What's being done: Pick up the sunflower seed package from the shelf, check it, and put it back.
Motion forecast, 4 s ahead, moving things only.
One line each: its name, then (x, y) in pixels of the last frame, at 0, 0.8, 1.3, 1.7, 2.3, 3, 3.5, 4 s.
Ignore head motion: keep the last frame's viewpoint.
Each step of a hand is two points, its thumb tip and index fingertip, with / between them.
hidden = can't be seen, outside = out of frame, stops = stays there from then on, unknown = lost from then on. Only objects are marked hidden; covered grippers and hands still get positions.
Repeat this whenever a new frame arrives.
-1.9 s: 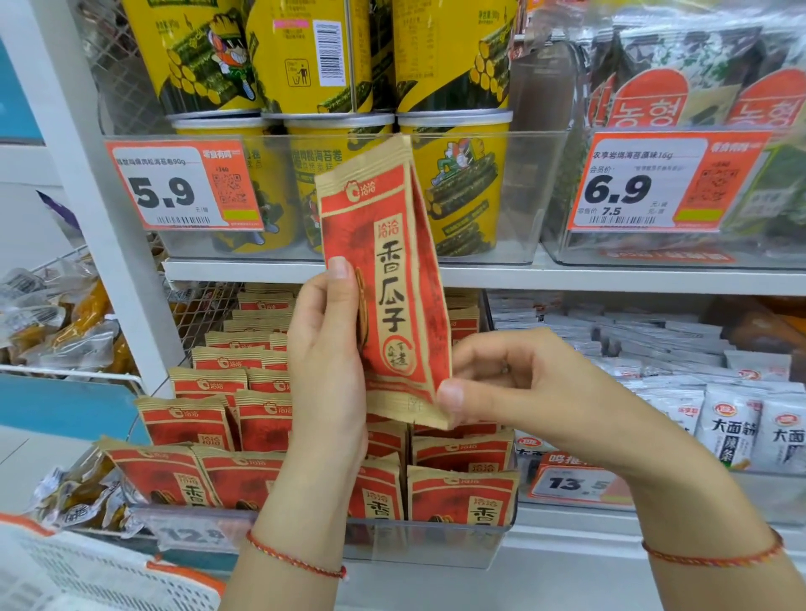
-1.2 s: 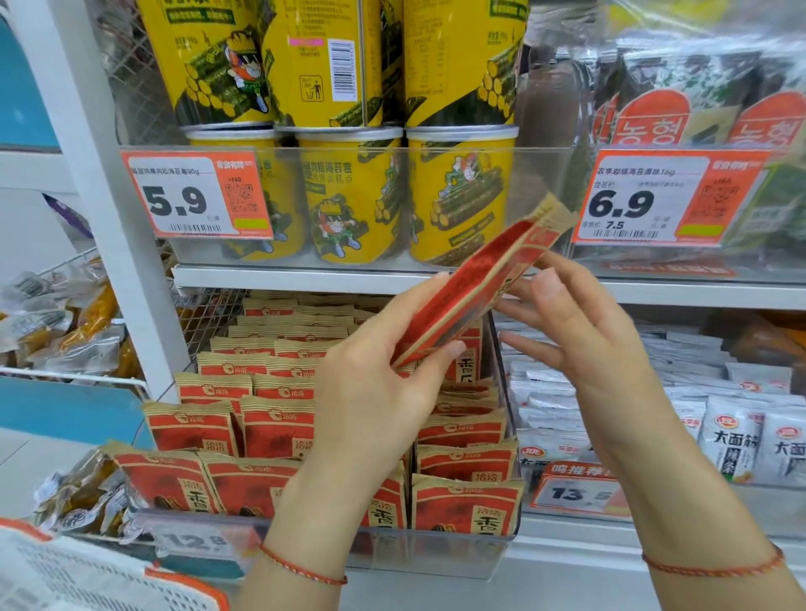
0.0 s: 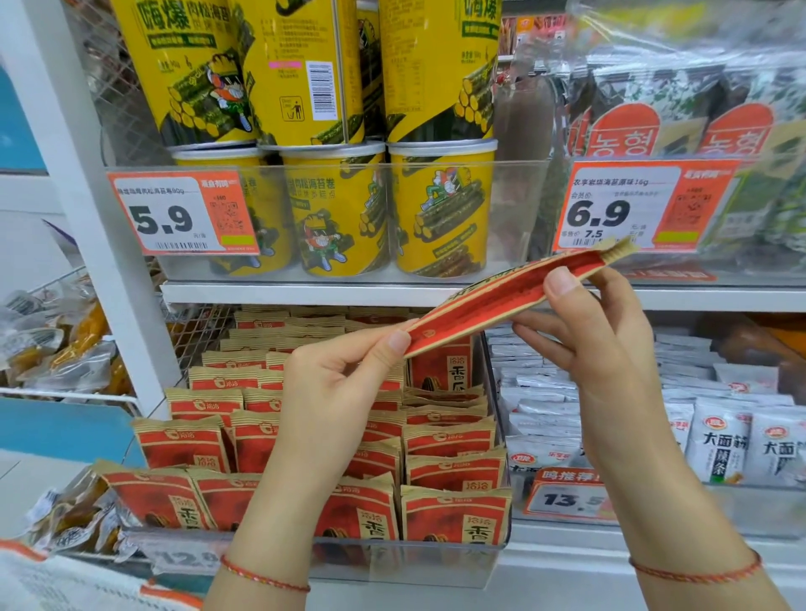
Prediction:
red and tan sunflower seed packet: (506, 297) (507, 320) (511, 300) (474, 333) (434, 372) (451, 364) (455, 385) (455, 385)
left hand: (402, 336)/(424, 324) (489, 391)/(469, 307) (442, 352)/(421, 298) (444, 386)/(433, 373) (442, 386)/(435, 379) (440, 380)/(435, 371) (419, 363)/(418, 351) (422, 355)/(419, 329)
right hand: (559, 287)/(550, 259) (571, 282)/(587, 235) (546, 287)/(558, 266) (516, 314)/(519, 315) (469, 336)/(465, 326) (480, 331)/(473, 332) (450, 380)/(448, 379) (458, 380)/(452, 381)

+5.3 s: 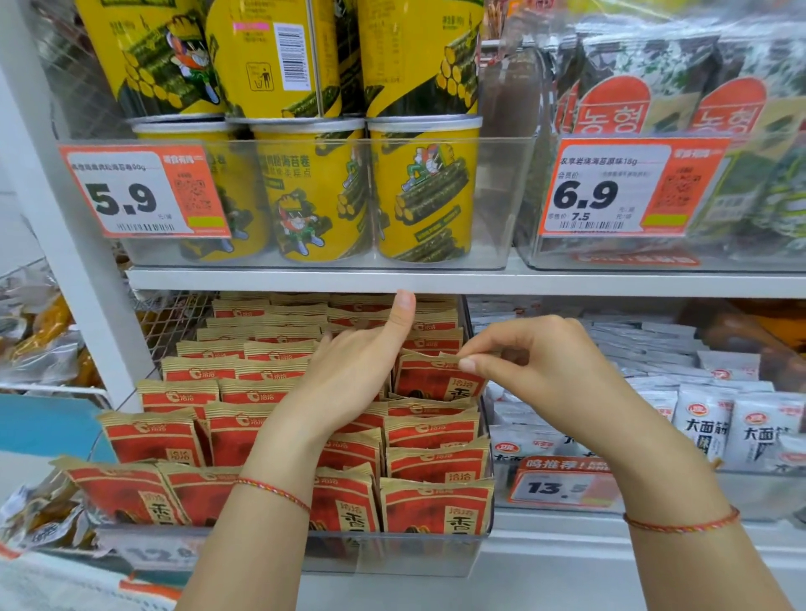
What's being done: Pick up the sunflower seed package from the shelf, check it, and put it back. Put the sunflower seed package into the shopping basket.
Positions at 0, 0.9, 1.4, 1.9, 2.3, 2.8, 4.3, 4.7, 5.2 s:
red and tan sunflower seed packet: (437, 380) (504, 294) (506, 293) (524, 288) (522, 300) (495, 307) (425, 327) (435, 332) (378, 288)
left hand: (407, 290)/(426, 350) (404, 306)/(433, 324) (415, 314)/(454, 300) (441, 344)/(436, 302) (428, 312)/(419, 350) (414, 319)/(428, 328) (407, 271)/(434, 271) (421, 283)/(442, 277) (330, 220)/(372, 233)
right hand: (453, 361)/(451, 366) (566, 255)/(575, 264) (585, 269)/(572, 262) (604, 268)/(590, 253) (603, 271)/(596, 267) (578, 271)/(567, 265) (501, 279)/(503, 289) (494, 270)/(507, 296) (415, 318)/(422, 278)

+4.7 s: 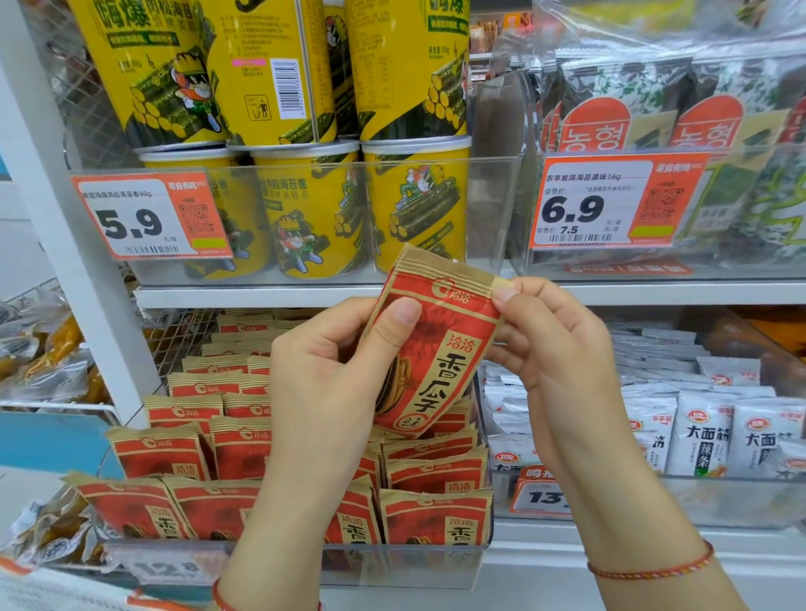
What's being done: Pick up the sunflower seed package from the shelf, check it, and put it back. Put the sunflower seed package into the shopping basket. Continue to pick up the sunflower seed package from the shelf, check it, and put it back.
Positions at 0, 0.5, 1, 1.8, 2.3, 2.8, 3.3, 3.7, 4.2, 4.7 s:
red and tan sunflower seed packet: (428, 382) (428, 382) (428, 382) (428, 382) (428, 382) (428, 382) (428, 382) (428, 382) (428, 382) (445, 348)
red and tan sunflower seed packet: (431, 345) (376, 303) (57, 512) outside outside outside hidden hidden hidden hidden
left hand: (411, 300)/(432, 294) (322, 245)/(362, 255) outside outside outside outside/(44, 596) (394, 355)/(409, 358) (398, 350)/(408, 348) (418, 379)/(414, 340) (421, 384)/(413, 339)
right hand: (484, 285)/(496, 310) (405, 335)/(413, 295) outside outside outside outside (484, 378)/(463, 372) (445, 382)/(438, 396) (459, 384)/(459, 396) (511, 277)/(505, 294)

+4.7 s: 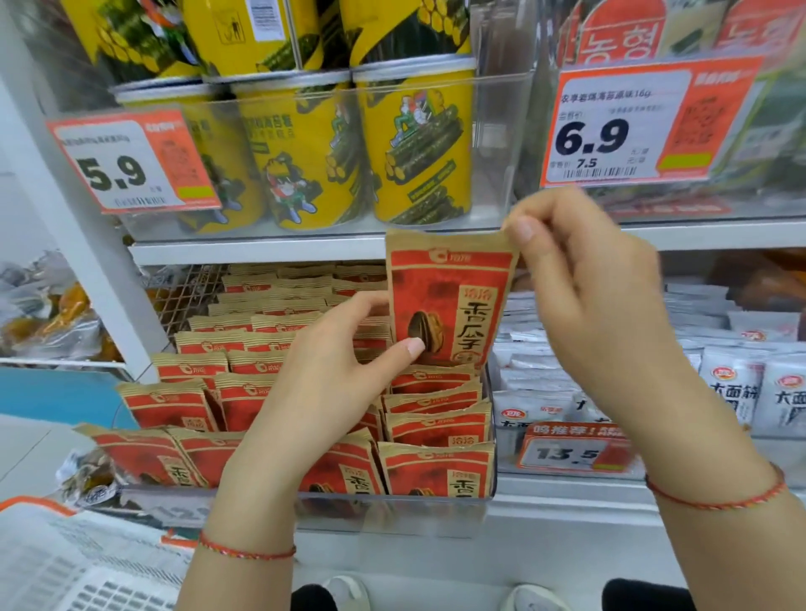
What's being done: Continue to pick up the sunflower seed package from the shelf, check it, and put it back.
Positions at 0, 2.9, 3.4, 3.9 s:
red and tan sunflower seed packet: (447, 300) (338, 225) (350, 243) (366, 302)
left hand: (423, 338)/(415, 293) (325, 241)/(378, 270) unknown
right hand: (517, 217)/(510, 236) (428, 301)/(425, 322) (461, 290)/(449, 308) (454, 281)/(447, 313)

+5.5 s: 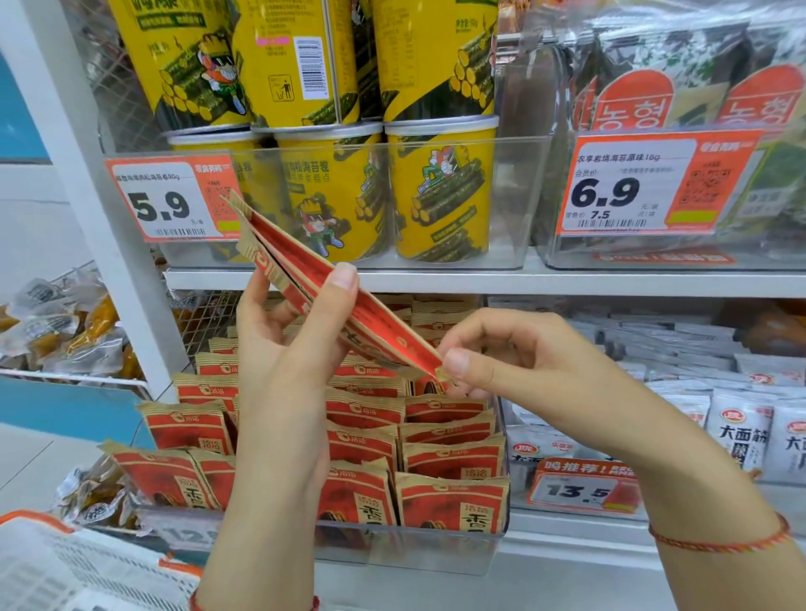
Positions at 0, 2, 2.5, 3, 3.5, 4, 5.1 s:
red and tan sunflower seed packet: (340, 300) (405, 306) (405, 325) (405, 345) (433, 326) (433, 339) (448, 372)
left hand: (350, 274)/(300, 248) (426, 314)/(414, 277) (432, 339)/(411, 283) (435, 396)/(404, 373) (428, 337)/(431, 307) (411, 338)/(420, 318) (427, 373)/(428, 375)
right hand: (442, 358)/(434, 366) (456, 356)/(450, 332) (459, 352)/(483, 309) (474, 353)/(479, 317) (470, 354)/(455, 310) (457, 356)/(456, 325) (463, 382)/(461, 381)

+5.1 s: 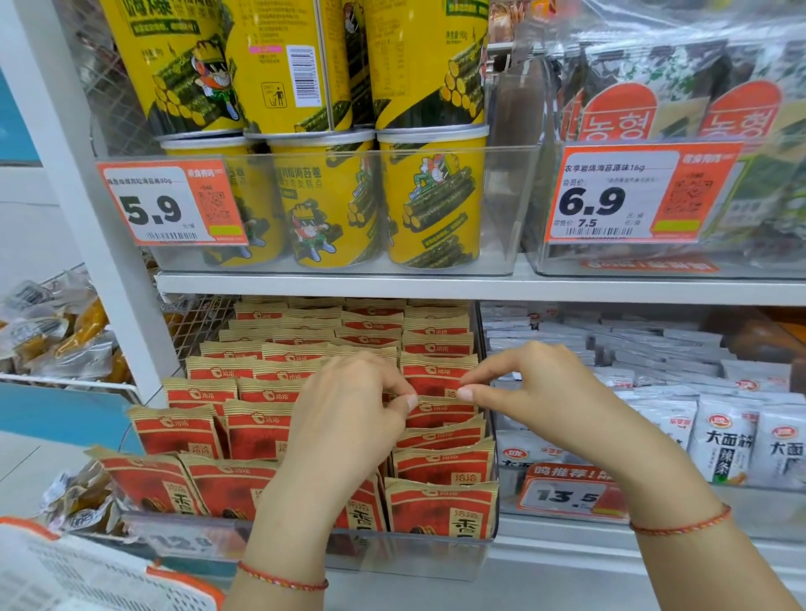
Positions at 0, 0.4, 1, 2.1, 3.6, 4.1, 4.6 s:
red and tan sunflower seed packet: (438, 411) (434, 373) (435, 335) (452, 358) (364, 322) (379, 301) (400, 341)
left hand: (418, 378)/(419, 381) (388, 316)/(404, 320) (395, 300)/(375, 250) (407, 311)/(454, 322) unknown
right hand: (453, 387)/(452, 386) (462, 381)/(460, 362) (465, 365)/(452, 354) (498, 280)/(471, 314) (449, 377)/(429, 384) (458, 332)/(432, 333) (474, 292)/(465, 294)

